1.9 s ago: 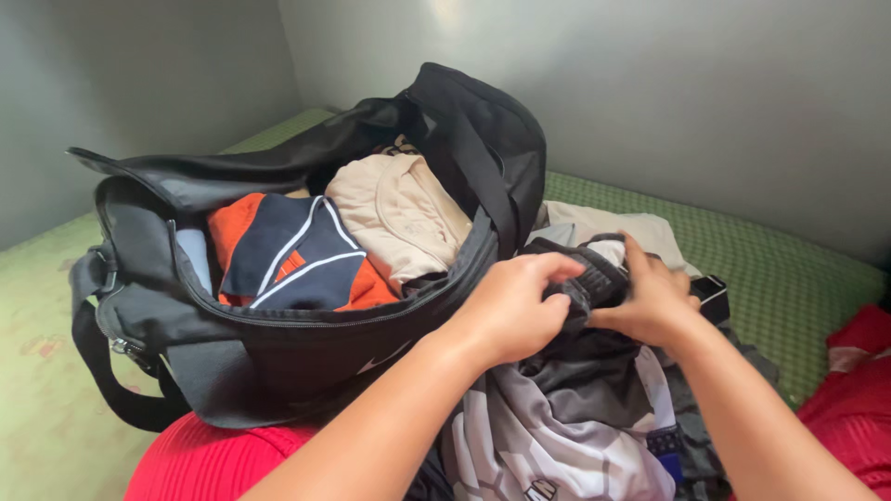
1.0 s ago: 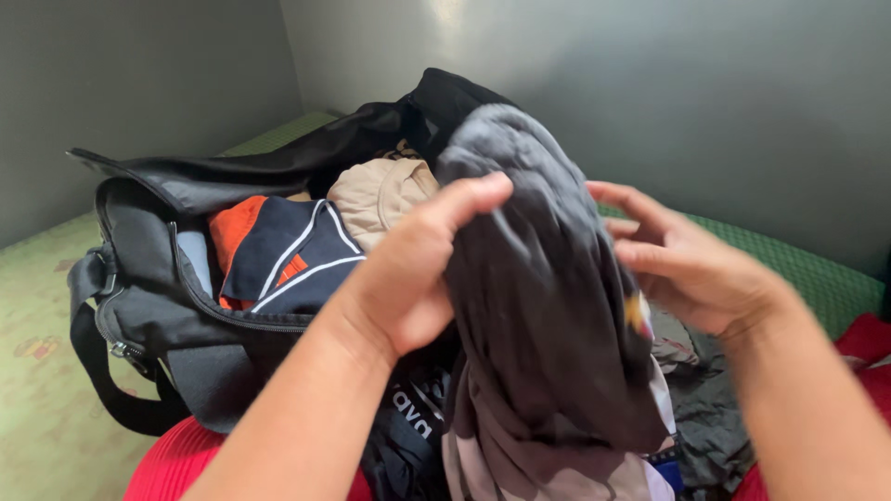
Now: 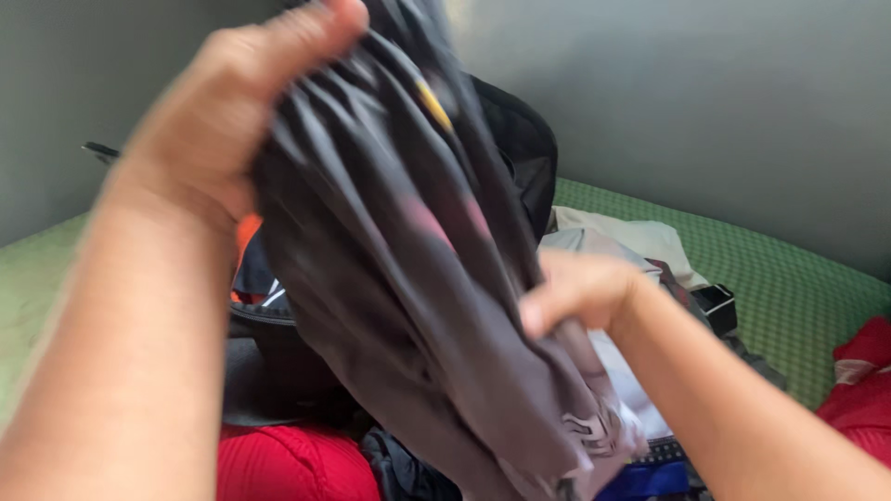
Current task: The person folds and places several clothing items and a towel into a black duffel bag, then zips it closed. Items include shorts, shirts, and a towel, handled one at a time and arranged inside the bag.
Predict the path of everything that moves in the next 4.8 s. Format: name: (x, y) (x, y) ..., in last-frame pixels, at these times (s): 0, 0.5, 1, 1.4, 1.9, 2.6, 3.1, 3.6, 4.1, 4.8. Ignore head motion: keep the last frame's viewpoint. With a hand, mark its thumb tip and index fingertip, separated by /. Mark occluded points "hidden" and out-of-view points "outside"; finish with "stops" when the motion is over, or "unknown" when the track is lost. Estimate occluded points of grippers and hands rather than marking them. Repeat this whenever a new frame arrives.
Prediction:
black and grey gradient shorts: (432, 278) (395, 276) (376, 270) (363, 268) (365, 277) (311, 260) (368, 253) (380, 268) (370, 251) (358, 161)
black duffel bag: (285, 348) (285, 348) (285, 348) (285, 348) (285, 348) (285, 348) (285, 348) (285, 348) (285, 348) (351, 274)
left hand: (342, 11)/(379, 34) (221, 135)/(155, 144) (192, 99)/(216, 125) (154, 106)/(171, 128) (142, 128)/(172, 142) (122, 153)/(104, 186) (340, 119)/(334, 143) (359, 233)/(346, 226) (337, 188)/(347, 174) (248, 86)/(273, 117)
right hand: (527, 326)/(456, 276) (605, 201)/(621, 170) (544, 274)/(542, 284) (505, 323)/(549, 311) (534, 292)/(509, 293) (420, 170)/(413, 161) (428, 101)/(383, 132) (415, 232)/(452, 203) (413, 187)/(395, 204) (404, 104)/(391, 109)

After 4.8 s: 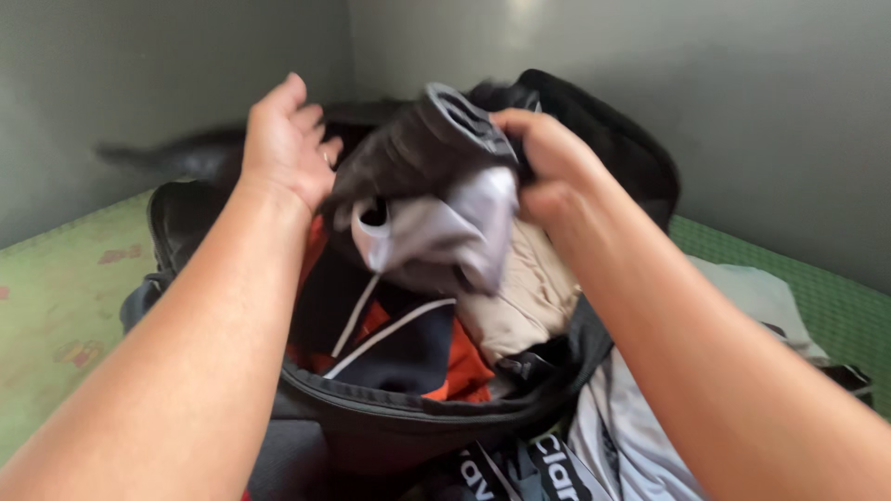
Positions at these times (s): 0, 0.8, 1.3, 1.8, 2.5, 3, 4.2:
black and grey gradient shorts: (432, 188) (412, 145) (416, 163) (419, 164) (462, 183) stops
light grey jersey: (626, 431) (626, 431) (626, 431) (626, 431) (626, 431) (714, 431) (691, 268)
black duffel bag: (404, 320) (402, 277) (409, 269) (400, 266) (418, 369) stops
left hand: (295, 80)/(318, 116) (221, 38)/(282, 73) (324, 17)/(353, 38) (307, 28)/(346, 44) (638, 265)/(669, 257) (680, 365)/(648, 355) (599, 59)/(693, 65)
right hand: (484, 115)/(467, 120) (466, 107)/(530, 32) (433, 178)/(422, 162) (431, 176)/(425, 165) (682, 301)/(713, 259) (700, 334)/(678, 296) (870, 177)/(782, 124)

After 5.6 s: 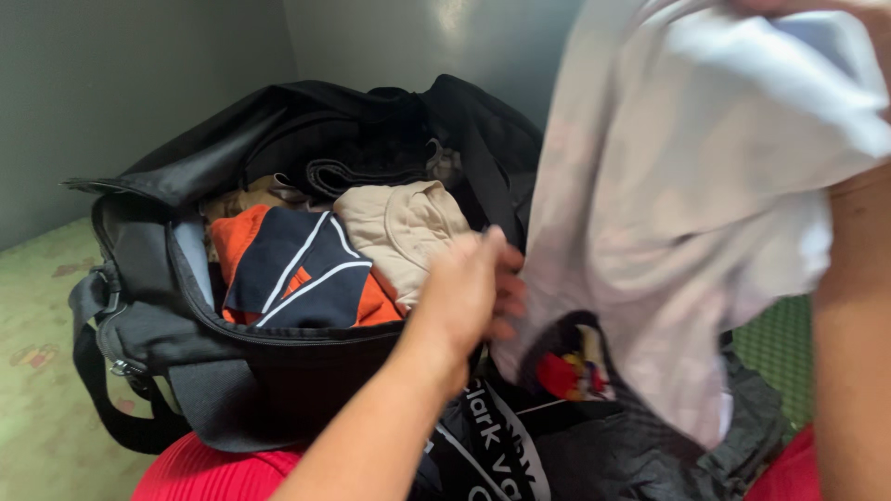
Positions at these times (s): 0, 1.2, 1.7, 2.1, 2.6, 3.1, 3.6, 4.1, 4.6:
light grey jersey: (668, 209) (550, 250) (532, 258) (461, 261) (380, 172) (484, 164) (510, 182) (490, 166) (496, 189)
black duffel bag: (306, 278) (306, 278) (306, 278) (306, 278) (320, 257) (360, 216) (361, 228) (352, 238) (328, 283)
left hand: (511, 256)/(530, 281) (513, 161)/(548, 169) (505, 192)/(509, 189) (423, 196)/(455, 201) (340, 132)/(362, 138) (471, 148)/(473, 153) (493, 194)/(470, 134) (509, 212)/(500, 187) (555, 340)/(566, 333)
right hand: (715, 5)/(678, 25) (620, 175)/(556, 201) (611, 190)/(526, 185) (494, 206)/(467, 207) (473, 226)/(496, 142) (555, 167)/(551, 130) (550, 170)/(548, 132) (572, 171)/(578, 158) (599, 301)/(616, 269)

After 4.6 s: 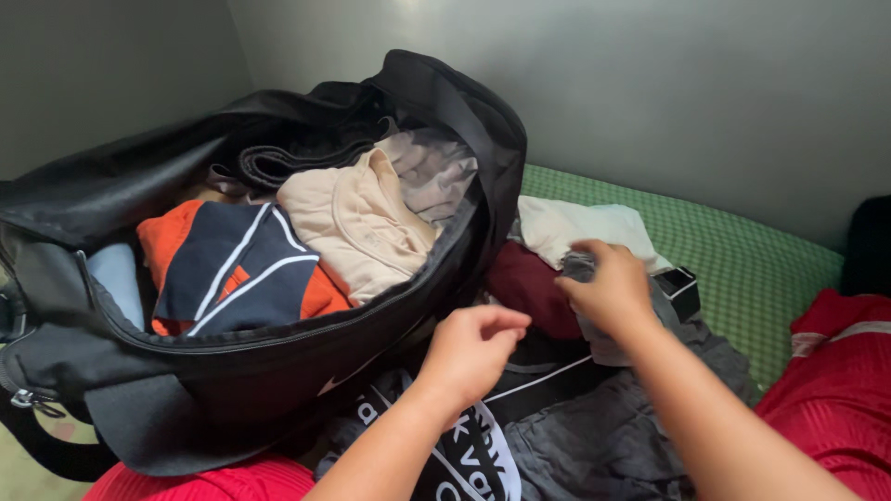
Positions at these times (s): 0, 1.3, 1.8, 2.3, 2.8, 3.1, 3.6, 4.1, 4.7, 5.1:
maroon shirt: (532, 289) (599, 196) (389, 214) (358, 191) (403, 223) (421, 225) (424, 228) (399, 241) (391, 237) (373, 244)
left hand: (516, 328)/(528, 318) (492, 217)/(546, 227) (320, 146)/(395, 145) (357, 103)/(347, 70) (247, 155)/(281, 169) (402, 206)/(344, 181) (335, 231)/(316, 181) (387, 188)/(314, 160) (180, 170)/(190, 168) (284, 218)/(284, 212)
right hand: (562, 281)/(577, 247) (686, 195)/(633, 184) (465, 146)/(442, 153) (373, 137)/(353, 87) (528, 173)/(489, 150) (529, 193)/(480, 166) (526, 198)/(483, 171) stops

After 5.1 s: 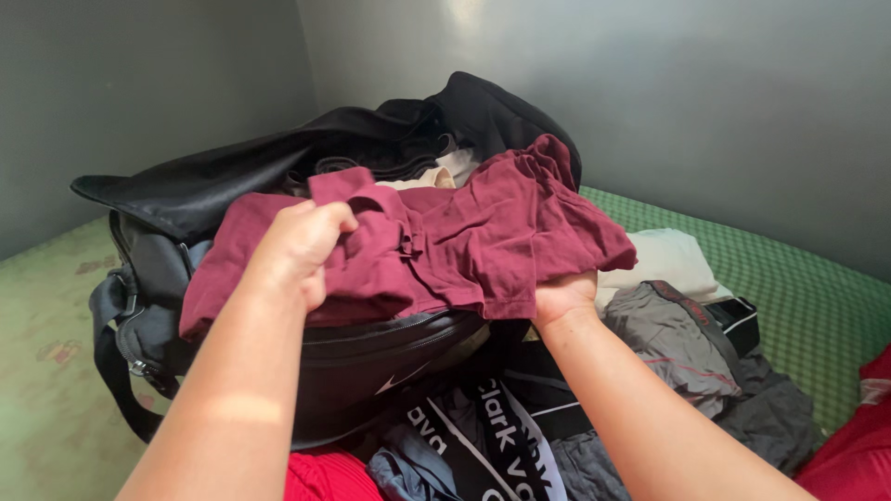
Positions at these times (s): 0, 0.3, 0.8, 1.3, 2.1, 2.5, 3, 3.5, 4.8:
maroon shirt: (432, 248) (458, 234) (468, 243) (460, 239) (498, 237) (482, 223) (407, 244) (399, 239) (346, 223)
left hand: (352, 220)/(353, 215) (469, 103)/(475, 101) (352, 213)/(307, 182) (347, 243)/(328, 249) (436, 242)/(385, 216) (424, 211)/(416, 220) (394, 170)/(422, 181) (384, 186)/(409, 191) (218, 130)/(233, 152)
right hand: (575, 218)/(536, 187) (574, 217)/(537, 187) (586, 223)/(556, 200) (581, 214)/(549, 188) (580, 218)/(553, 194) (585, 153)/(529, 132) (382, 229)/(394, 179) (380, 193)/(382, 176) (403, 170)/(386, 174)

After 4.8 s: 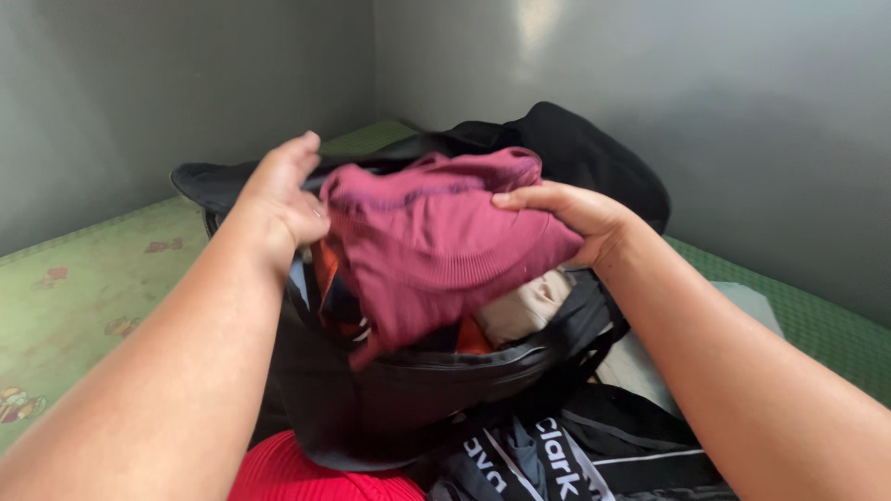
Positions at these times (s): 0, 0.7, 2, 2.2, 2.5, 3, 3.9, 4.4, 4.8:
maroon shirt: (439, 244) (349, 176) (357, 191) (316, 210) (336, 202) (377, 204) stops
white towel: (738, 306) (738, 306) (738, 306) (738, 306) (738, 306) (738, 306) (730, 325) (706, 269) (759, 134)
black duffel bag: (425, 348) (384, 264) (400, 262) (398, 255) (412, 261) (414, 279) (436, 291) stops
left hand: (319, 134)/(321, 155) (304, 104)/(313, 111) (309, 120)/(323, 119) (308, 121)/(315, 105) (308, 133)/(317, 119) (362, 167)/(341, 134) (529, 274)/(532, 257) (525, 283)/(529, 266) (518, 213)/(522, 201)
right hand: (501, 199)/(475, 199) (369, 157)/(370, 165) (299, 240)/(302, 223) (301, 200)/(307, 183) (321, 239)/(331, 208) (359, 253)/(351, 233) (619, 336)/(671, 282) (725, 285)/(736, 269) (856, 117)/(837, 89)

